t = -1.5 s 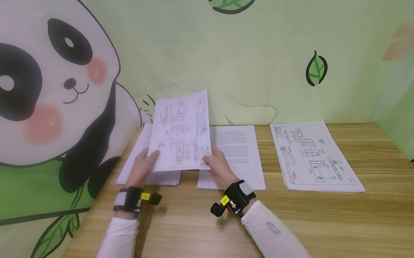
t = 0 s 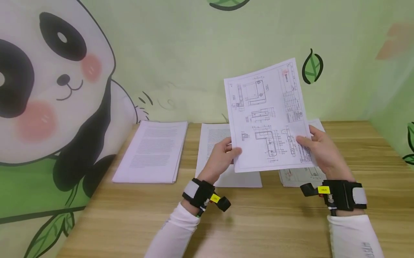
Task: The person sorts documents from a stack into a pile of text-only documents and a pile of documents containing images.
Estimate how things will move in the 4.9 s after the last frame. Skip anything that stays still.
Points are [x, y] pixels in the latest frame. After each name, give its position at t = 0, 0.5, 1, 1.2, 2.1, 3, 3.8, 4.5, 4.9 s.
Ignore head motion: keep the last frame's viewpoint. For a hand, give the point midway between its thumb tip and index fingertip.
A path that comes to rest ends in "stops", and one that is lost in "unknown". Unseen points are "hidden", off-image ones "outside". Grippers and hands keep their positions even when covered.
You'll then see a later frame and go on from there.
technical drawing sheet: [268, 118] [289, 126] [300, 140] [302, 143] [305, 152] stops
left hand: [236, 142] [255, 149] [266, 159] [269, 164] [276, 168] [263, 160] [210, 138] [169, 142] [154, 148]
right hand: [286, 129] [308, 135] unknown

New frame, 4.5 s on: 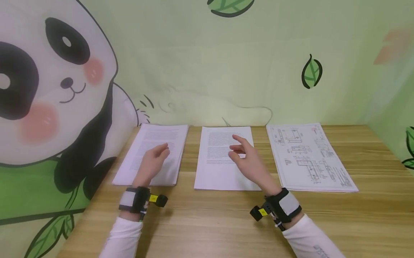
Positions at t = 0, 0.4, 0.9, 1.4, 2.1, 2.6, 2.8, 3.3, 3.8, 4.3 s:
text-only sheet: [154, 153] [154, 153] [154, 153] [154, 153] [161, 152] [169, 153] [170, 151] [179, 141] [186, 132] [210, 129]
left hand: [169, 145] [154, 150] [141, 155] [135, 157] [140, 159] [147, 158] [148, 157] [150, 153] [167, 145] [187, 140]
right hand: [226, 142] [205, 147] [190, 152] [183, 161] [184, 159] [184, 159] [190, 158] [200, 151] [208, 146] [230, 140]

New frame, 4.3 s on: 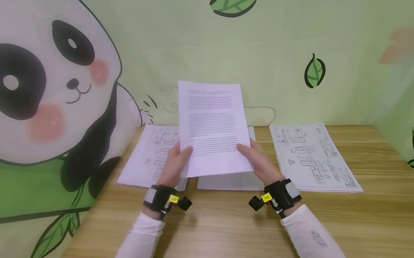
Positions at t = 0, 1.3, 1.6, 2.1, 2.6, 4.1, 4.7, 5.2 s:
text-only sheet: [213, 129] [235, 151] [235, 154] [234, 156] [228, 156] stops
left hand: [191, 140] [206, 153] [207, 156] [207, 158] [201, 160] [158, 153] [146, 157] [147, 157]
right hand: [233, 140] [252, 154] [250, 157] [249, 160] [245, 156] [219, 152] [188, 160] [189, 159]

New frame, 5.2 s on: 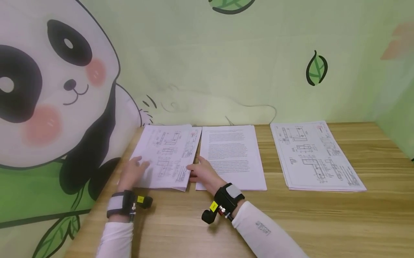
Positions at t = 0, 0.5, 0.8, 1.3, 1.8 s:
technical drawing sheet: [168, 156] [169, 154] [176, 146] [191, 132] [225, 124]
left hand: [147, 157] [148, 158] [151, 156] [173, 145] [202, 139]
right hand: [189, 159] [190, 162] [198, 155] [216, 146] [246, 138]

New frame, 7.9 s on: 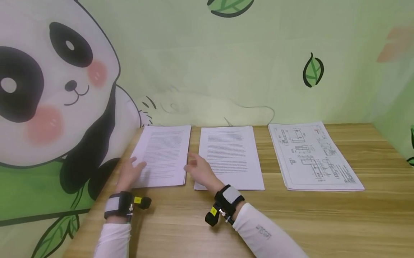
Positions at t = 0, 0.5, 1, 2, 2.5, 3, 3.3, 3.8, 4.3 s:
text-only sheet: [161, 155] [163, 154] [168, 155] [171, 145] [183, 138] [214, 133] [226, 135] [228, 150] [229, 158]
left hand: [142, 157] [143, 158] [146, 157] [144, 153] [165, 145] [191, 140] [200, 142] [199, 153] [200, 157]
right hand: [186, 157] [183, 160] [184, 160] [195, 157] [208, 148] [234, 143] [244, 143] [244, 153] [247, 156]

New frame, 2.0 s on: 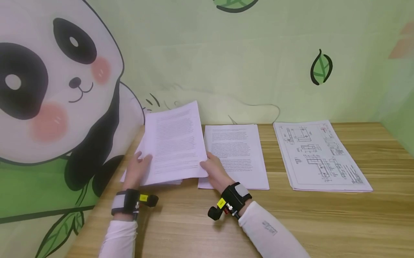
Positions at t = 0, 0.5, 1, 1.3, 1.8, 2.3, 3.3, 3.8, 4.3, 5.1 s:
text-only sheet: [175, 143] [187, 136] [219, 131] [231, 134] [233, 149] [233, 156] stops
left hand: [148, 151] [169, 143] [195, 139] [204, 140] [203, 151] [204, 155] [198, 150] [179, 147] [155, 149] [145, 156]
right hand: [199, 155] [212, 147] [238, 141] [249, 142] [248, 152] [251, 155] [248, 149] [233, 142] [208, 145] [187, 158]

